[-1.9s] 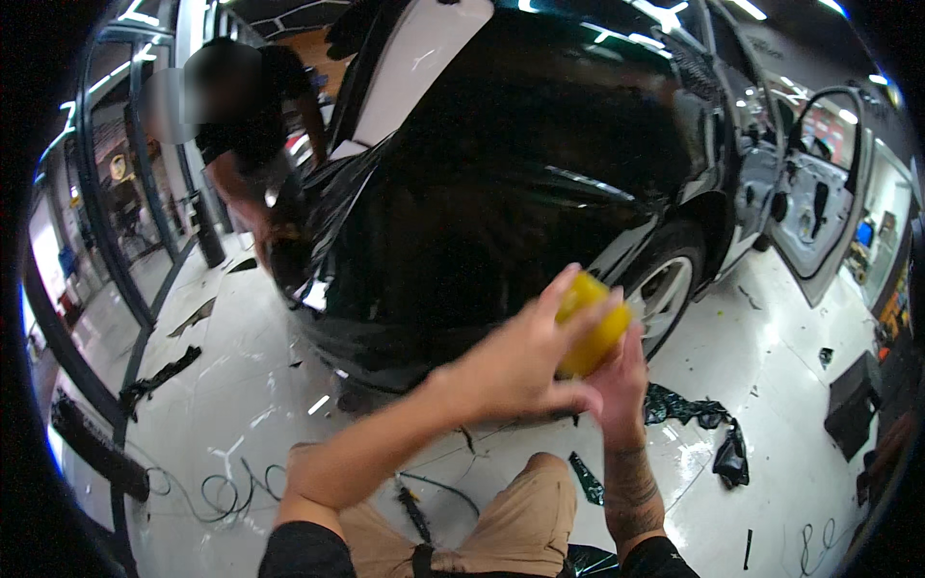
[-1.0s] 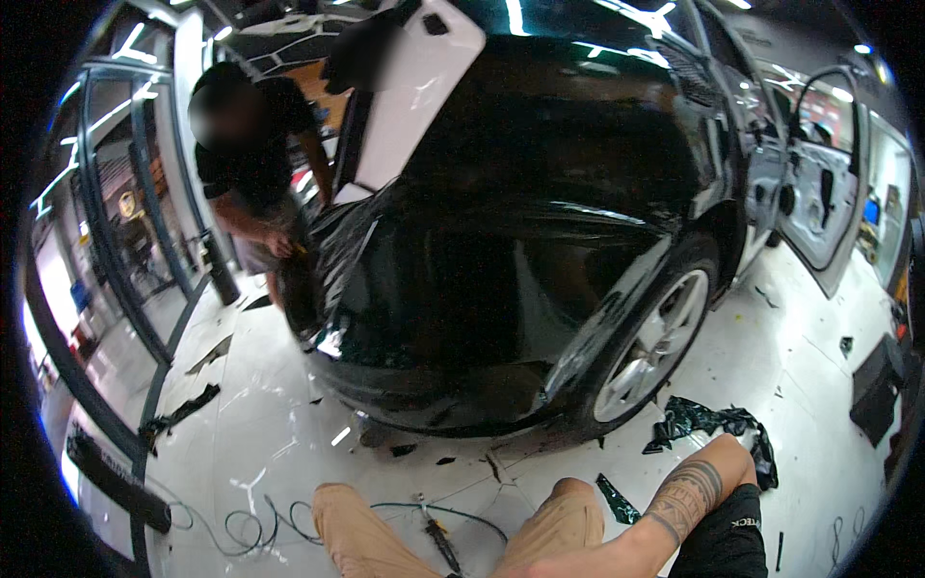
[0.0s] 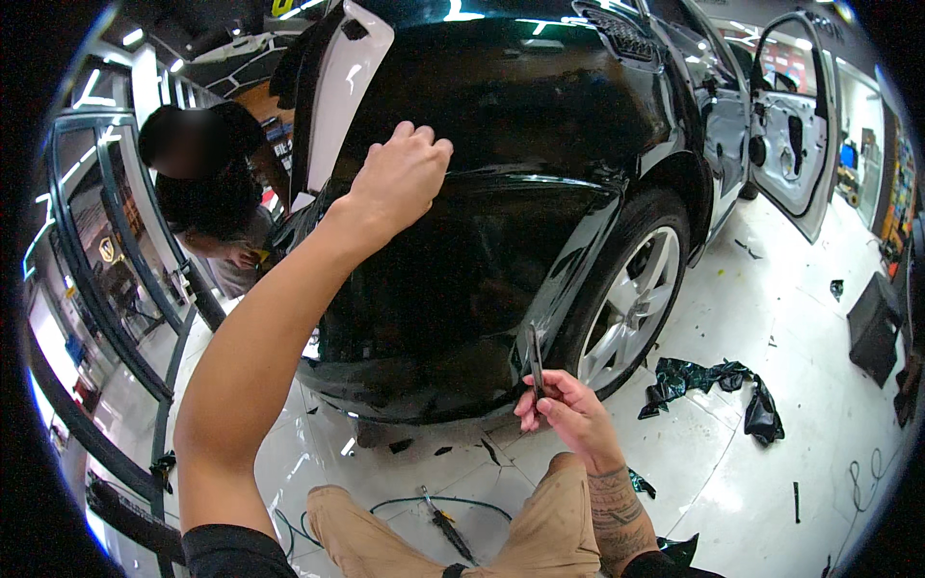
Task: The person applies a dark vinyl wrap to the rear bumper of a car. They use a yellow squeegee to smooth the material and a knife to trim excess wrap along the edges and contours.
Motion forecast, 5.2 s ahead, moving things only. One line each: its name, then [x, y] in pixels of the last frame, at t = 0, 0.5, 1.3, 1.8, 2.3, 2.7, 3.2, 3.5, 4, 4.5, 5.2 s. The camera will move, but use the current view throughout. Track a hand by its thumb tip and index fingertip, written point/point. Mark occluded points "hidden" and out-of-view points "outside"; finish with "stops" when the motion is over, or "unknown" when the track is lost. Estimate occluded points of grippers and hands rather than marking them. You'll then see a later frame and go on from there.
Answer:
slim utility knife: [536, 370] [480, 286] [440, 202] [432, 201] [431, 200] [429, 199] [434, 204] [443, 209] [454, 210] [452, 211] [435, 204]
thin dark vinyl strip: hidden [463, 170] [412, 162] [411, 170] [413, 175] [411, 171] [407, 170] [415, 173] [412, 175] stops
left hand: [424, 172]/[429, 163] [403, 182]/[417, 167] [395, 166]/[418, 169] [398, 163]/[418, 167] [397, 163]/[420, 165] [395, 167]/[416, 168] [395, 173]/[419, 170] [397, 169]/[417, 171] [416, 157]/[419, 167] stops
right hand: [542, 400]/[528, 380] [503, 317]/[491, 297] [449, 224]/[449, 213] [440, 215]/[442, 205] [433, 211]/[433, 203] [437, 215]/[439, 205] [443, 221]/[442, 210] [453, 221]/[451, 211] [462, 221]/[459, 209] [460, 224]/[459, 213] [444, 217]/[443, 206]

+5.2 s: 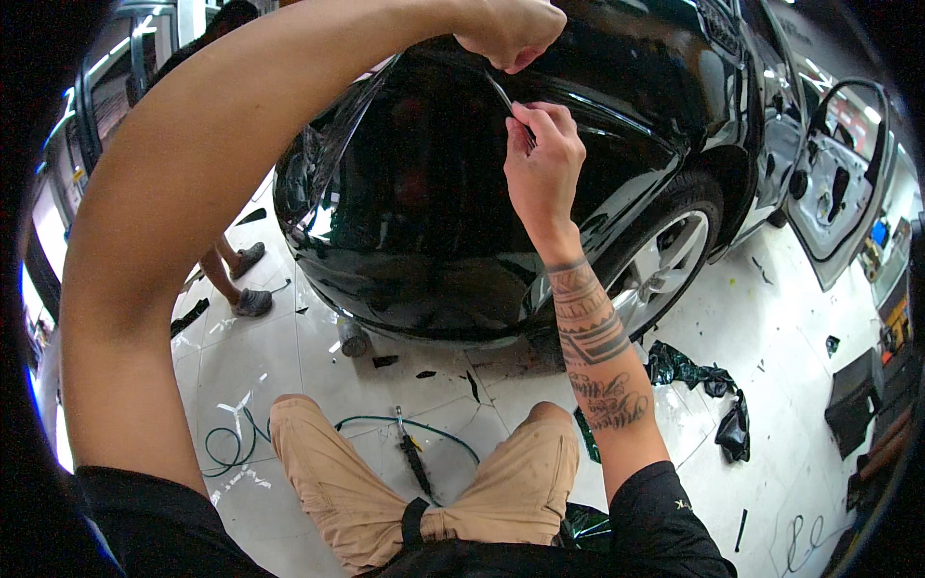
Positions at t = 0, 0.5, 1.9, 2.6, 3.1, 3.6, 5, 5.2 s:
slim utility knife: [510, 105] [524, 117] [587, 128] [647, 128] [609, 80] [773, 43] [511, 437] [636, 542]
thin dark vinyl strip: [488, 68] [495, 76] [556, 86] [598, 69] [597, 33] hidden hidden hidden
left hand: [505, 58]/[501, 59] [505, 61]/[504, 61] [541, 43]/[548, 53] [597, 22]/[601, 27] [592, 8]/[583, 8] [576, 16]/[587, 14] [448, 460]/[457, 480] [371, 552]/[403, 555]
right hand: [516, 121]/[518, 110] [531, 128]/[532, 116] [594, 139]/[594, 129] [642, 139]/[650, 142] [572, 97]/[594, 101] [754, 36]/[750, 47] [545, 451]/[525, 443] [643, 540]/[600, 534]

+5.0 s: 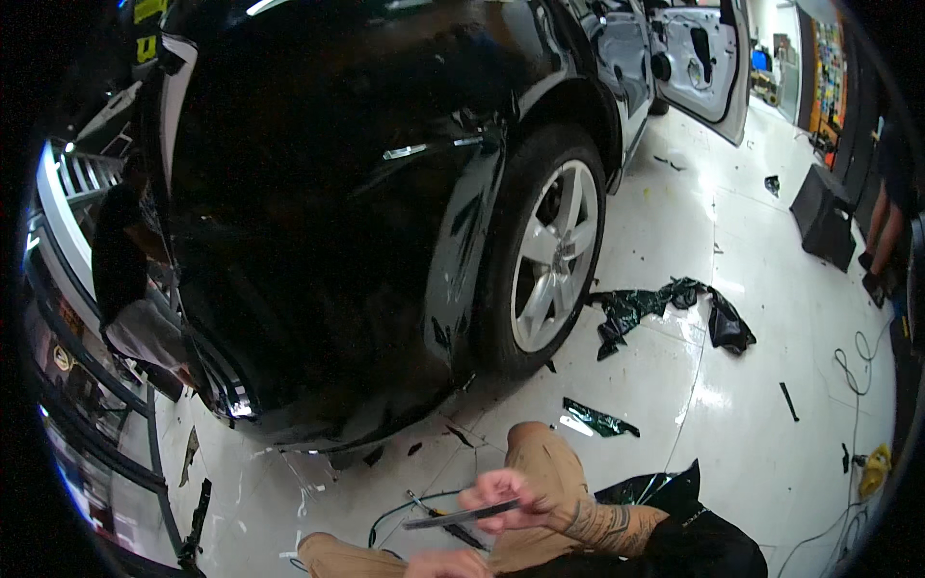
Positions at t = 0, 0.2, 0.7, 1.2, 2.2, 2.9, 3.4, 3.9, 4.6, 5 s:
yellow squeegee: hidden hidden hidden hidden [362, 468] [445, 223] [472, 235] [430, 222] [469, 370] [467, 325]
slim utility knife: [465, 516] [624, 569] hidden hidden hidden hidden hidden hidden hidden hidden
dark vinyl wrap sheet: [340, 311] [340, 311] [340, 311] [340, 311] [327, 292] [327, 266] [334, 293] stops
left hand: [435, 549]/[456, 559] outside outside outside [361, 474]/[350, 448] [439, 238]/[435, 219] [481, 264]/[474, 242] [302, 379]/[322, 328] [334, 461]/[337, 439] [401, 492]/[404, 479]
right hand: [503, 513]/[483, 512] [634, 559]/outside outside [475, 254]/[467, 244] [451, 234]/[442, 236] [451, 241]/[439, 248] [490, 247]/[492, 232] [437, 245]/[418, 233] [478, 380]/[452, 374] [470, 343]/[440, 325]

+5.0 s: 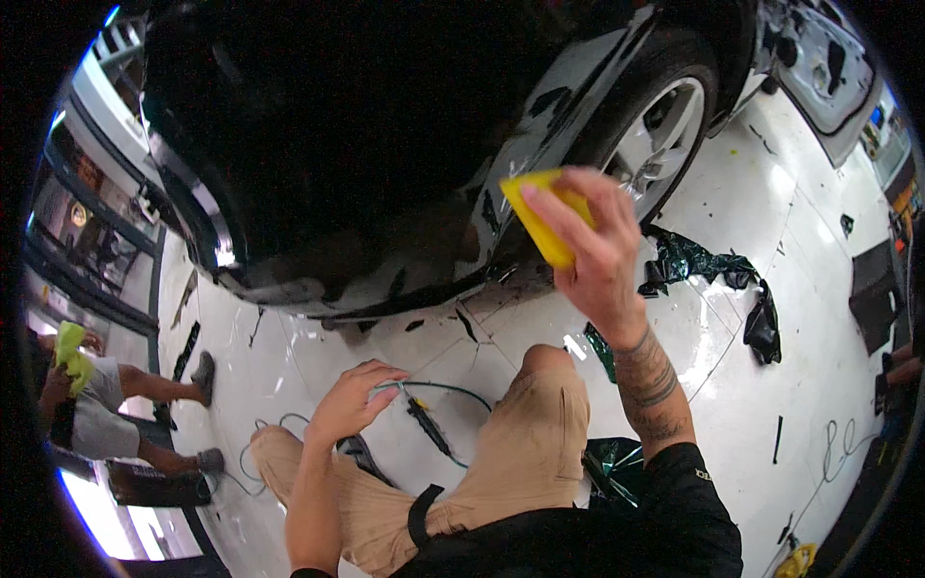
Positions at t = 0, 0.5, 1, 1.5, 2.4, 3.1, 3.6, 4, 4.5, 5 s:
yellow squeegee: [549, 214] [540, 294] [541, 265] [547, 270] [543, 273] [513, 257] [421, 227] [320, 453] [296, 491] [323, 482]
dark vinyl wrap sheet: [354, 181] [354, 181] [364, 181] [351, 214] [339, 222] [218, 269] stops
left hand: [391, 393]/[399, 377] [469, 347]/[479, 345] [488, 267]/[499, 265] [513, 276]/[514, 272] [497, 274]/[506, 269] [514, 300]/[520, 290] [431, 399]/[431, 380] [339, 464]/[313, 422] [285, 503]/[297, 461] [330, 498]/[337, 459]
right hand: [542, 238]/[516, 201] [546, 307]/[526, 273] [506, 247]/[516, 239] [520, 247]/[539, 251] [517, 246]/[527, 250] [528, 240]/[539, 225] [442, 241]/[390, 205] [396, 495]/[335, 472] [628, 369]/[622, 361] [454, 380]/[451, 371]

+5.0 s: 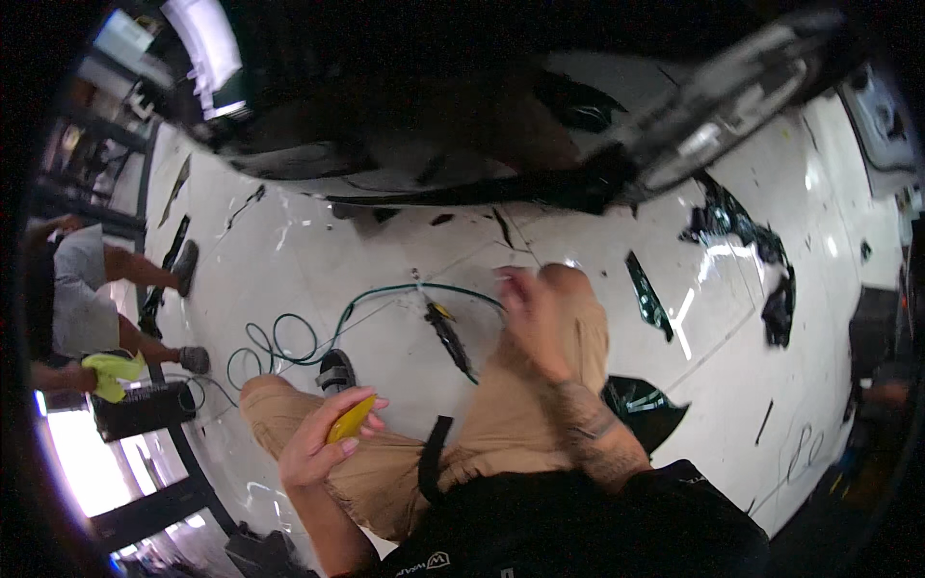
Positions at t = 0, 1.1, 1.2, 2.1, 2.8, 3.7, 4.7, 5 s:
yellow squeegee: [350, 420] [236, 413] [209, 432] hidden outside [169, 350] hidden hidden
gas torch with green hose: [444, 331] [302, 346] [244, 349] hidden hidden [336, 452] [346, 423] [346, 423]
dark vinyl wrap sheet: [390, 94] [390, 94] [390, 94] [393, 83] [375, 87] outside [323, 63] [364, 47]
left hand: [359, 442]/[368, 388] [237, 390]/[254, 376] [214, 391]/[229, 382] unknown
right hand: [508, 290]/[505, 279] [288, 382]/[323, 347] [214, 396]/[266, 334] unknown

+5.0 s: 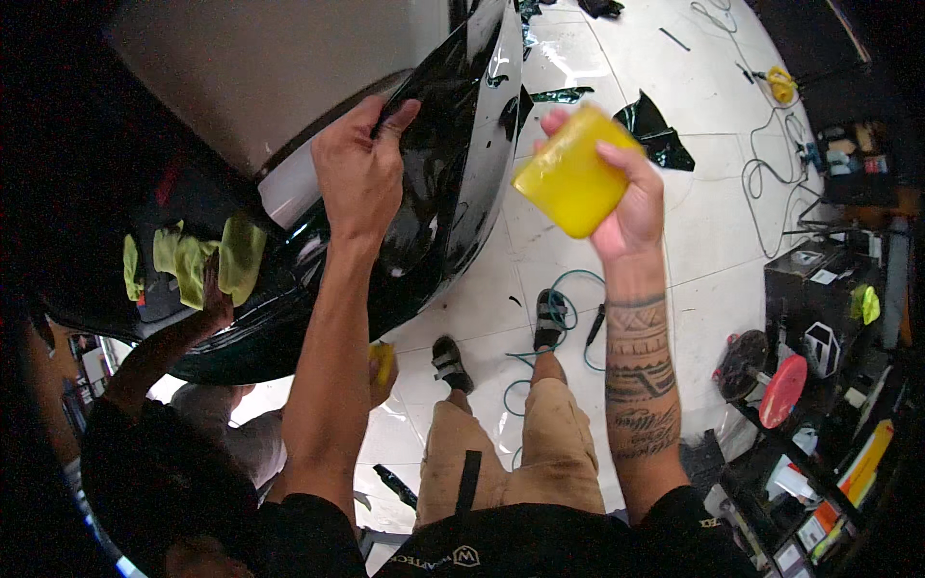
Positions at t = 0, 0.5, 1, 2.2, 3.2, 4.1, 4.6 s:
yellow squeegee: [578, 172] [501, 204] [488, 199] [445, 160] [463, 158] [481, 141] [484, 136]
dark vinyl wrap sheet: [426, 181] [403, 211] [398, 208] [423, 159] [411, 215] [402, 205] [413, 208]
left hand: [405, 106]/[403, 112] [431, 164]/[405, 159] [426, 158]/[415, 170] [414, 153]/[391, 139] [442, 116]/[422, 81] [440, 119]/[433, 35] [430, 106]/[422, 40]
right hand: [588, 147]/[569, 105] [496, 187]/[495, 188] [479, 181]/[482, 188] [431, 160]/[454, 157] [448, 152]/[464, 156] [469, 130]/[487, 130] [464, 119]/[490, 117]

